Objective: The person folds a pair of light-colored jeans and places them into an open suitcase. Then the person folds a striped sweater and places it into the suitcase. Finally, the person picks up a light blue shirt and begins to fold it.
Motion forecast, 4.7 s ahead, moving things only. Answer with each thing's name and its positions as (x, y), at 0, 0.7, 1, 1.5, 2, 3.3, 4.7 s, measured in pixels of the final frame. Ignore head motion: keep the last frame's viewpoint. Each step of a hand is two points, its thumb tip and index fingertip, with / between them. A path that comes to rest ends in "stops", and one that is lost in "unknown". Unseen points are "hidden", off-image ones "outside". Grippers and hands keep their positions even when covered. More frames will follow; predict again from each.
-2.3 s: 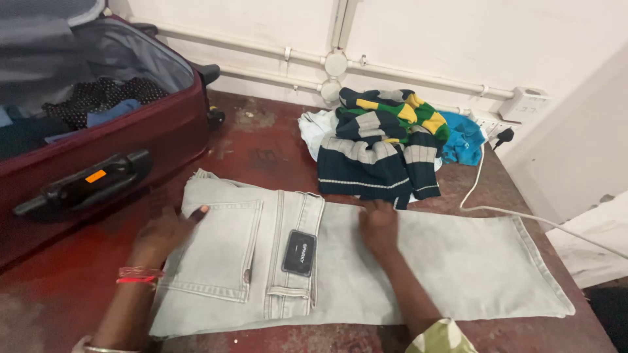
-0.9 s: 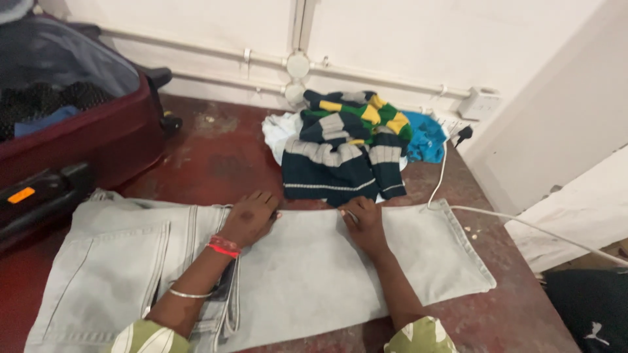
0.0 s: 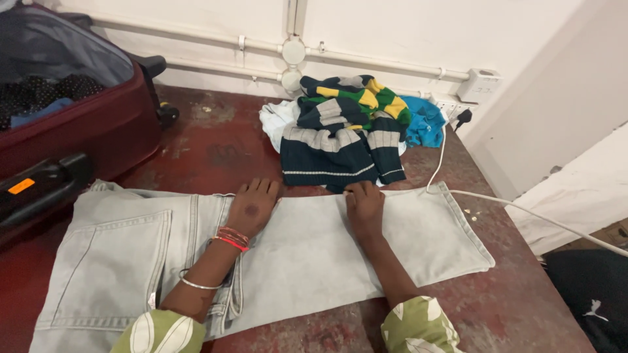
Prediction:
light grey jeans: (270, 255) (271, 258) (271, 257) (274, 258) (267, 260) (289, 255) (341, 243)
left hand: (279, 199)/(275, 189) (280, 205)/(272, 195) (282, 205)/(275, 197) (282, 205)/(277, 195) (180, 220)/(179, 200) (174, 221)/(135, 159) (287, 205)/(257, 185)
right hand: (349, 196)/(348, 190) (382, 192)/(383, 189) (373, 189)/(375, 190) (366, 189)/(379, 191) (358, 187)/(364, 184) (250, 267)/(243, 240) (364, 203)/(377, 196)

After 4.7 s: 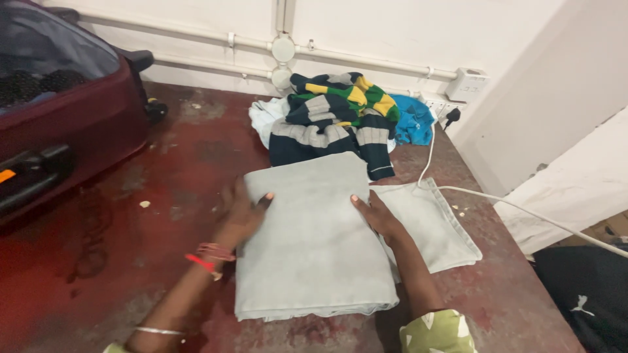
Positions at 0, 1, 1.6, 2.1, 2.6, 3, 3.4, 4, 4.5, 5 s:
light grey jeans: (329, 235) (238, 246) (239, 247) (244, 246) (205, 255) (219, 252) (228, 254) (218, 257) (241, 227) (244, 219)
left hand: (275, 198)/(247, 178) (152, 232)/(133, 210) (270, 239)/(260, 195) (269, 239)/(259, 196) (257, 249)/(261, 211) (167, 197)/(164, 182) (202, 205)/(171, 183) (204, 282)/(153, 243) (200, 214)/(177, 178) (205, 196)/(192, 176)
right hand: (352, 197)/(365, 191) (297, 202)/(303, 196) (385, 225)/(394, 224) (386, 201)/(376, 197) (235, 204)/(236, 174) (205, 217)/(224, 174) (217, 227)/(226, 188) (225, 178)/(244, 168) (295, 191)/(307, 185) (298, 192)/(313, 185)

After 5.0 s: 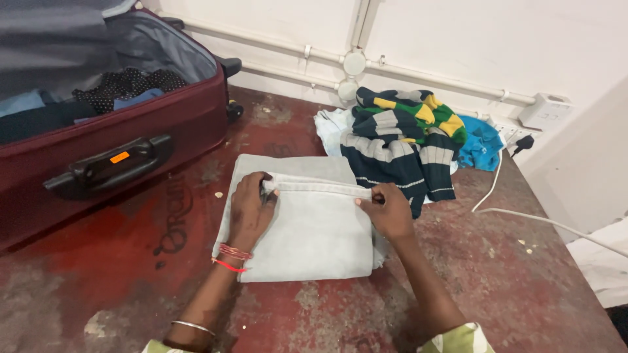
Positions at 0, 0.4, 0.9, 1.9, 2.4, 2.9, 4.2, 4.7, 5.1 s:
light grey jeans: (304, 221) (304, 219) (304, 220) (297, 215) (293, 215) (292, 212) (292, 196) (287, 187) (294, 203)
left hand: (272, 195)/(264, 175) (275, 196)/(263, 184) (267, 179)/(252, 167) (293, 195)/(279, 167) (330, 230)/(318, 194) (308, 200)/(285, 170) (252, 185)/(230, 153) (238, 186)/(234, 171) (224, 200)/(227, 176)
right hand: (357, 202)/(372, 197) (356, 201)/(361, 195) (362, 190)/(369, 179) (356, 185)/(361, 190) (364, 210)/(364, 195) (331, 178)/(339, 159) (346, 196)/(340, 182) (351, 176)/(349, 168) (358, 201)/(350, 190)

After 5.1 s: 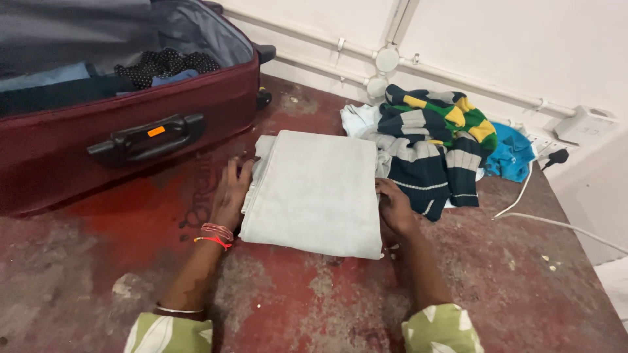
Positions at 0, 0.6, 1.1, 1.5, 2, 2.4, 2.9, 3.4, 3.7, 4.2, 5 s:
light grey jeans: (314, 194) (315, 199) (317, 205) (319, 203) (321, 209) (321, 202) (321, 207) (321, 206) (324, 199) (332, 173) (317, 159)
left hand: (246, 185)/(251, 161) (251, 248)/(236, 238) (255, 266)/(243, 256) (278, 272)/(274, 239) (304, 293)/(302, 256) (321, 182)/(306, 158) (290, 181)/(254, 161) (277, 183)/(275, 185) (271, 171)/(279, 160) (270, 150)/(269, 125) (240, 127)/(261, 125)
right hand: (378, 198)/(371, 187) (371, 255)/(379, 257) (374, 265)/(380, 254) (363, 281)/(372, 250) (323, 294)/(315, 267) (325, 188)/(330, 165) (350, 182)/(388, 181) (362, 183)/(371, 187) (370, 176)/(359, 182) (383, 162)/(363, 160) (389, 144)/(370, 144)

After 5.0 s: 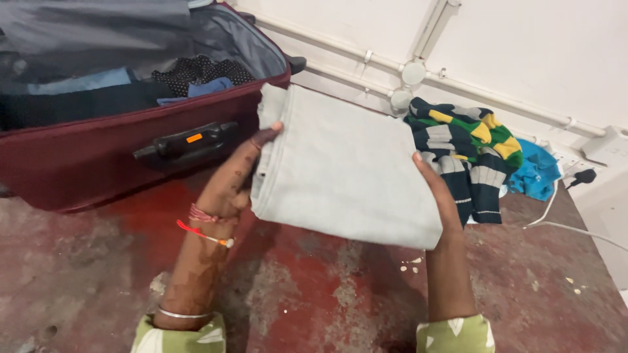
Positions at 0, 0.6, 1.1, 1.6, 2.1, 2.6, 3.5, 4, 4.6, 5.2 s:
light grey jeans: (345, 167) (236, 38) (181, 31) (201, 61) (199, 79) (197, 79) (190, 76) (193, 65) stops
striped sweater: (463, 155) (463, 155) (463, 155) (463, 155) (463, 155) (463, 155) (463, 155) (463, 155) (438, 163) (441, 164)
left hand: (276, 132)/(293, 131) (126, 6)/outside (95, 21)/(117, 17) (137, 60)/(142, 64) (167, 75)/(148, 64) (213, 104)/(206, 86) (198, 115)/(192, 118) (270, 89)/(270, 73) (393, 192)/(389, 174) (384, 177)/(380, 174)
right hand: (417, 156)/(396, 154) (352, 27)/(303, 24) (255, 20)/(250, 21) (251, 50)/(250, 35) (249, 78)/(247, 56) (226, 107)/(226, 87) (225, 70)/(230, 74) (272, 96)/(268, 70) (406, 153)/(418, 141) (414, 164)/(421, 161)

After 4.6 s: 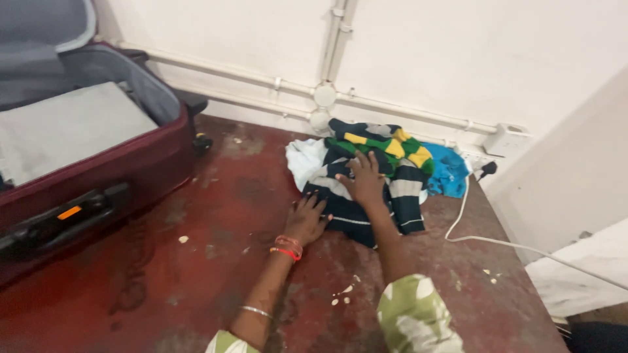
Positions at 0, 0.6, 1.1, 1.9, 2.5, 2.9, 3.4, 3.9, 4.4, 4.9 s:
striped sweater: (371, 178) (372, 181) (363, 181) (318, 217) (289, 216) (296, 240) (275, 242) (254, 242) (248, 244) (251, 232)
left hand: (330, 218)/(324, 200) (316, 208)/(312, 205) (306, 173)/(309, 180) (267, 160)/(279, 154) (212, 157)/(234, 141) (250, 214)/(213, 175) (221, 214)/(213, 195) (86, 205)/(100, 190) (79, 200)/(23, 177) (153, 193)/(125, 170)
right hand: (336, 177)/(346, 164) (342, 190)/(349, 186) (347, 192)/(336, 199) (324, 240)/(324, 230) (334, 229)/(334, 192) (391, 201)/(388, 179) (252, 253)/(237, 207) (328, 265)/(329, 242) (351, 213)/(369, 216) (355, 119)/(360, 113)

